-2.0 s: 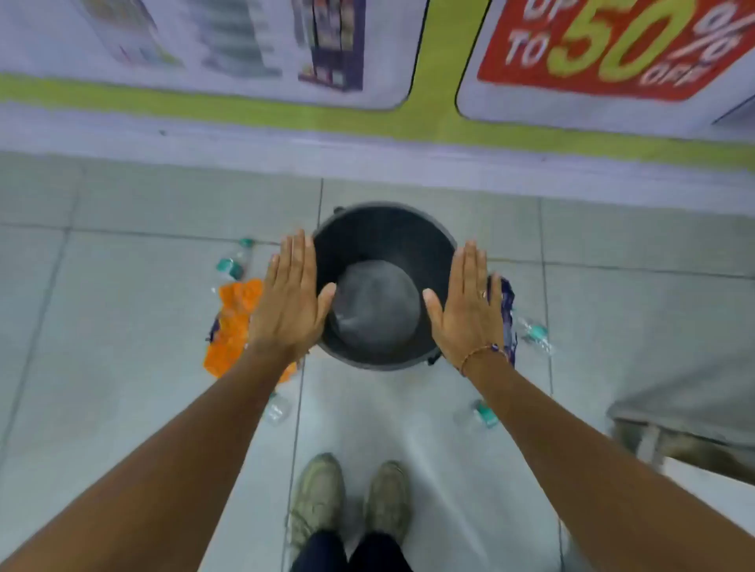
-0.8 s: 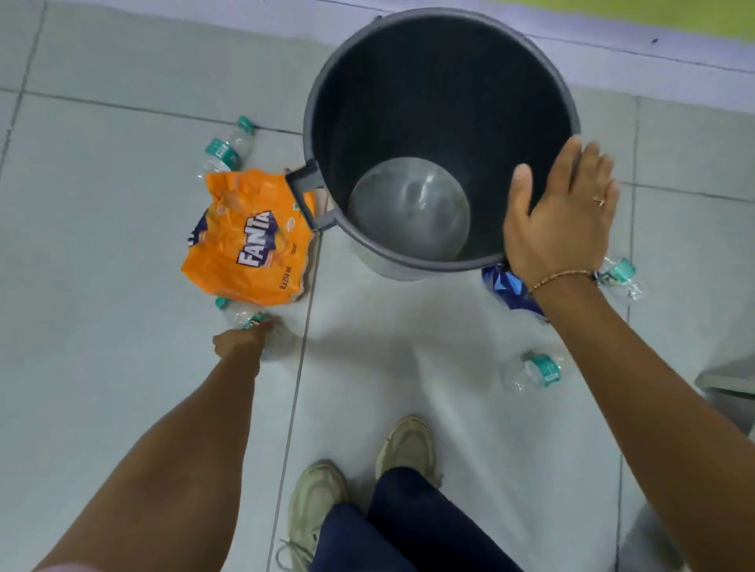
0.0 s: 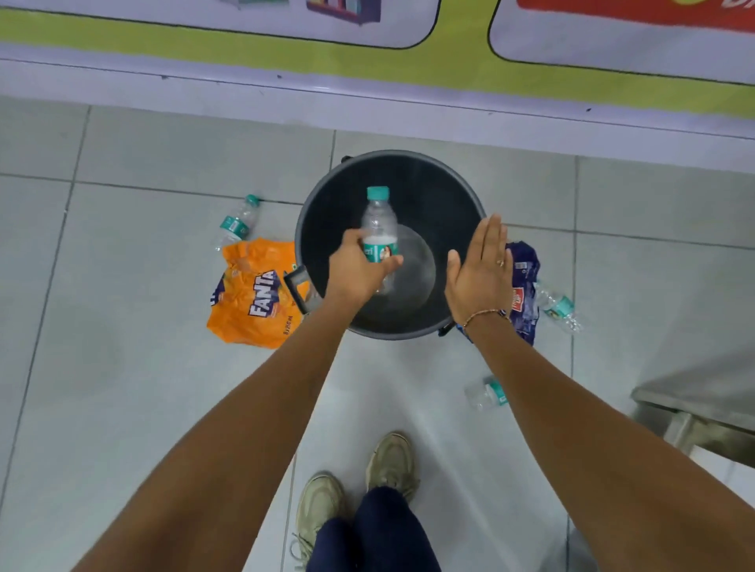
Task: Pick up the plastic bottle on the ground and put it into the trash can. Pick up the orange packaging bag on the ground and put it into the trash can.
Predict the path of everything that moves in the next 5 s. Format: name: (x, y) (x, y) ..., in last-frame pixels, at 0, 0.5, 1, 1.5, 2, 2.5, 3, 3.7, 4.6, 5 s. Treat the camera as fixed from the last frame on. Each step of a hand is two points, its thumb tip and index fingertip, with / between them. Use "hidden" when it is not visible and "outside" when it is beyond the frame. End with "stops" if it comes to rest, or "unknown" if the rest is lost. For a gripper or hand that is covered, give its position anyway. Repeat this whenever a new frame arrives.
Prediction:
small clear plastic bottle with teal cap: (379, 238) (409, 271) (379, 253) (379, 253) (379, 253) hidden hidden hidden hidden hidden
orange Fanta packaging bag: (258, 292) (258, 292) (258, 292) (266, 300) (227, 257) (383, 264) (376, 259) stops
small clear plastic bottle with teal cap: (237, 224) (237, 224) (237, 224) (237, 224) (237, 224) (237, 224) (237, 224) (237, 224) (252, 256) (369, 237)
left hand: (400, 257)/(371, 236) (412, 281)/(395, 271) (247, 316)/(225, 331) (264, 343)/(258, 349) (196, 326)/(189, 323) (360, 258)/(346, 236) (225, 223)/(242, 181) (258, 252)/(270, 237) (272, 279)/(241, 258) (385, 248)/(353, 223)
right hand: (456, 250)/(488, 219) (454, 254)/(486, 222) (444, 272)/(486, 244) (443, 267)/(490, 241) (446, 273)/(489, 241) (448, 273)/(487, 244) (438, 275)/(482, 263) (445, 270)/(487, 260) (442, 281)/(488, 262) (443, 284)/(485, 263)

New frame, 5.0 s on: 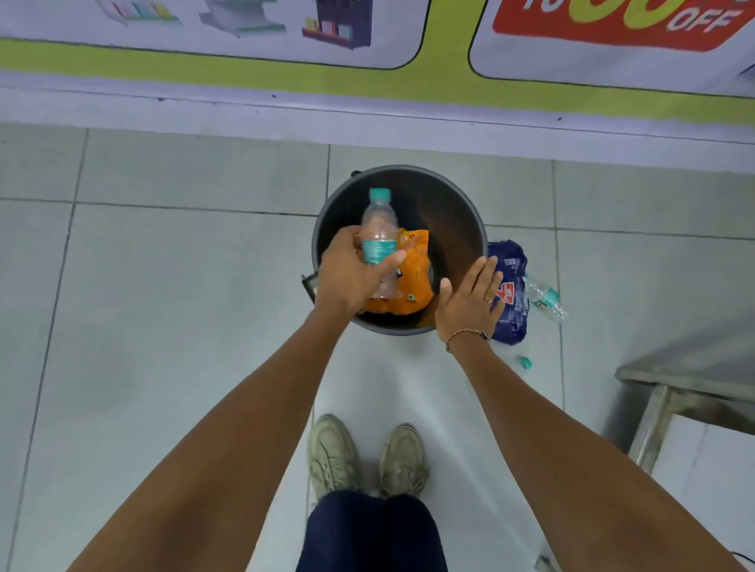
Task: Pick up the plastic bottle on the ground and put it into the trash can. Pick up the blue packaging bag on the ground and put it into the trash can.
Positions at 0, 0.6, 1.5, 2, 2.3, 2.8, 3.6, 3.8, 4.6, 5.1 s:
small clear plastic bottle with teal cap: (379, 242) (417, 271) (417, 271) (417, 271) (417, 271) (417, 271) hidden hidden hidden hidden
small clear plastic bottle with teal cap: (517, 367) (525, 335) (541, 278) (398, 279) (398, 279) (398, 279) hidden hidden hidden hidden
blue Thums Up packaging bag: (506, 291) (506, 291) (506, 291) (506, 291) (506, 291) (495, 288) (429, 233) (401, 246) stops
small clear plastic bottle with teal cap: (545, 298) (545, 298) (545, 298) (545, 298) (545, 298) (545, 298) (545, 298) (545, 298) (545, 298) (542, 278)
left hand: (399, 250)/(366, 230) (358, 243)/(323, 213) (353, 245)/(322, 216) (358, 251)/(327, 224) (363, 247)/(327, 223) (365, 248)/(327, 223) (355, 246)/(327, 219) (354, 253)/(327, 223) (358, 253)/(324, 229) (358, 253)/(324, 229)
right hand: (448, 281)/(484, 260) (520, 328)/(506, 331) (524, 278)/(548, 274) (450, 258)/(445, 252) (523, 304)/(523, 302) (501, 321)/(508, 325) (482, 274)/(479, 266) (431, 280)/(436, 280) (537, 313)/(554, 285) (521, 287)/(547, 289)

